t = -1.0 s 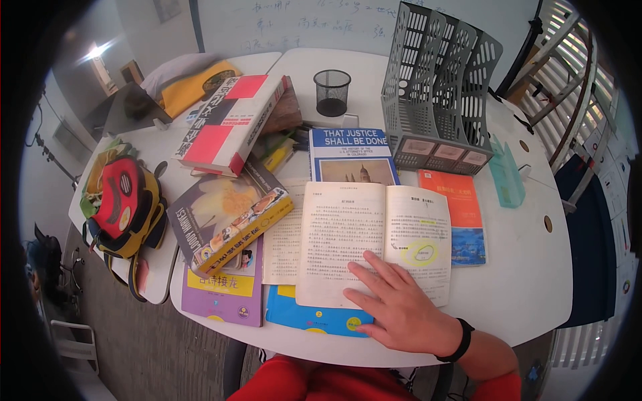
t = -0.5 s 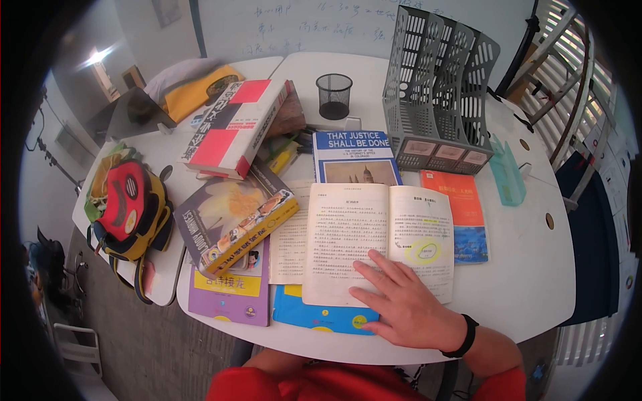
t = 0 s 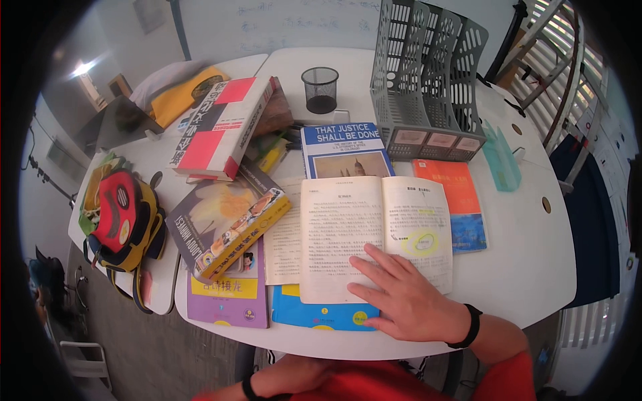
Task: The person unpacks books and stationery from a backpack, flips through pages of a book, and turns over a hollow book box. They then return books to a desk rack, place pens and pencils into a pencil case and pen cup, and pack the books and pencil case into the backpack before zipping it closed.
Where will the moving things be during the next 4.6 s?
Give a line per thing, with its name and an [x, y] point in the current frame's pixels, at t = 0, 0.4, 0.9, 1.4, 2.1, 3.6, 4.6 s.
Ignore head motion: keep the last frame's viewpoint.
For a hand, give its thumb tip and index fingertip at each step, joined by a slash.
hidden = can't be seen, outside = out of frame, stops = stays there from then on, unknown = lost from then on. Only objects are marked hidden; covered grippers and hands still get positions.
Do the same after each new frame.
left hand: [337, 367]/[342, 352] [305, 364]/[316, 357] [309, 220]/[299, 191] [311, 201]/[309, 184] [307, 203]/[319, 203] [308, 204]/[318, 207] [307, 204]/[318, 200]
right hand: [370, 322]/[356, 290] [372, 323]/[358, 292] [378, 322]/[364, 292] [373, 319]/[360, 291] [378, 318]/[365, 290] [373, 329]/[365, 302] [375, 330]/[367, 305]

